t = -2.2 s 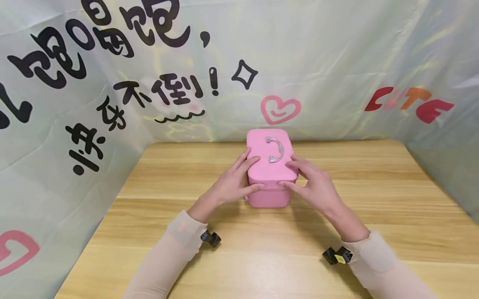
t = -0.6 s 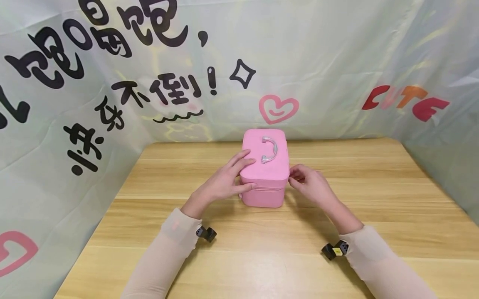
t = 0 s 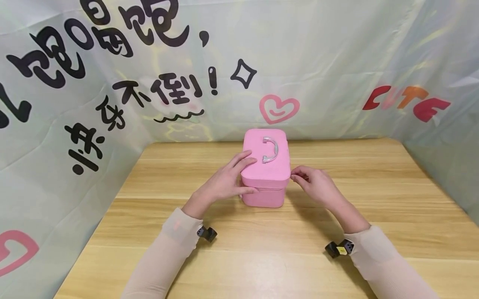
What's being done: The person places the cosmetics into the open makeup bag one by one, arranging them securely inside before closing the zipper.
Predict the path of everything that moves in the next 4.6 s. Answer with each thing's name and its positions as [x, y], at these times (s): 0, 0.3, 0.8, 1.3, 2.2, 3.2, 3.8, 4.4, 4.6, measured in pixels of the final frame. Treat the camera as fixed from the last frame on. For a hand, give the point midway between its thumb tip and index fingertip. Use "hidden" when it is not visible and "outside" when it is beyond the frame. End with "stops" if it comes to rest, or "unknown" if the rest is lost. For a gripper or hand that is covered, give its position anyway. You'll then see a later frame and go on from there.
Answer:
left hand: [260, 176] [261, 176] [261, 175] [261, 174] [260, 177] [257, 175] [257, 177] [262, 185] [267, 188]
right hand: [296, 177] [300, 178] [297, 187] [289, 195] [274, 197] [287, 180] [286, 181] [295, 178] [299, 175]

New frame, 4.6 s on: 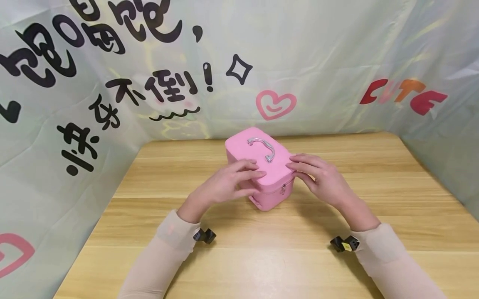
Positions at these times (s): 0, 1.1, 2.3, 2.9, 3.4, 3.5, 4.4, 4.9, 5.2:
left hand: [264, 186] [248, 166] [254, 170] [254, 168] unknown
right hand: [296, 172] [277, 185] [304, 166] [301, 164] [300, 166] [301, 166] [305, 167] [307, 166] [307, 172]

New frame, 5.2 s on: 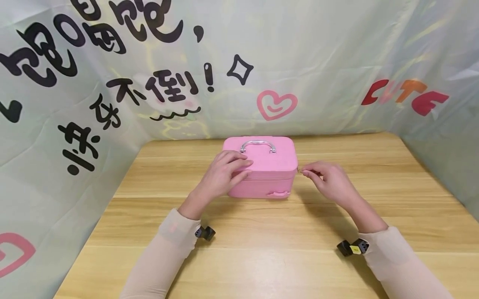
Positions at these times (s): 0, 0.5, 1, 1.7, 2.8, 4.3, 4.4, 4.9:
left hand: [254, 168] [255, 168] [255, 168] [254, 168] [255, 168] [249, 166] [248, 166] [243, 167]
right hand: [308, 172] [307, 180] [301, 185] [274, 188] [253, 189] [283, 171] [284, 171] [287, 170]

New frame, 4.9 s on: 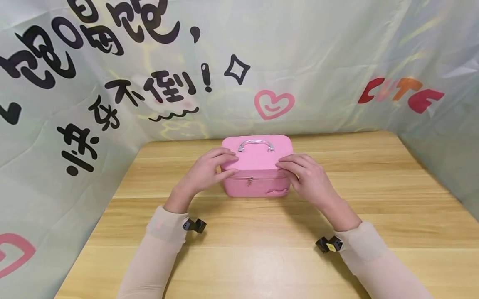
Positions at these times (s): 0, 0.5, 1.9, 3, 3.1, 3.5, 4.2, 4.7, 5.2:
left hand: [241, 167] [246, 173] [246, 175] [258, 184] [260, 185] [267, 182] [263, 182] stops
right hand: [285, 168] [293, 163] [266, 181] [279, 182] [281, 181] [290, 172] [292, 167] [289, 170] [292, 173]

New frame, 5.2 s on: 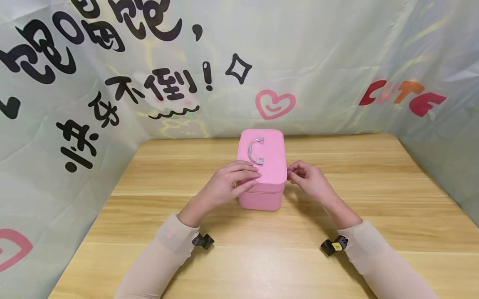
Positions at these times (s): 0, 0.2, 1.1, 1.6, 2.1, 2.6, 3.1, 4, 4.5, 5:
left hand: [263, 181] [263, 181] [263, 181] [264, 181] [263, 181] [264, 180] [263, 181] [264, 181] [262, 182] [252, 176]
right hand: [292, 174] [293, 174] [297, 179] [297, 191] [293, 198] [281, 201] [263, 203] [272, 196] [278, 184] [279, 185]

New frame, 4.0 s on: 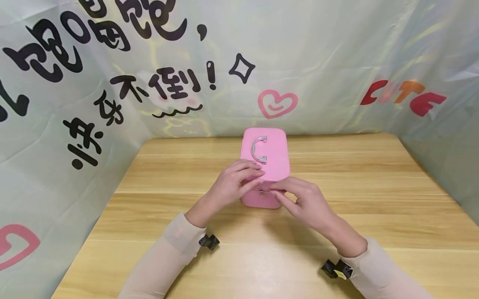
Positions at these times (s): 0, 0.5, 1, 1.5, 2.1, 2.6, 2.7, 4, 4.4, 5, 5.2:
left hand: [267, 179] [265, 180] [255, 174] [262, 181] [267, 183] [251, 168] [251, 168] [261, 176] [257, 174] stops
right hand: [275, 193] [281, 182] [282, 183] [294, 178] [300, 171] [280, 186] [280, 186] [305, 165] [304, 167] [301, 170] [303, 171]

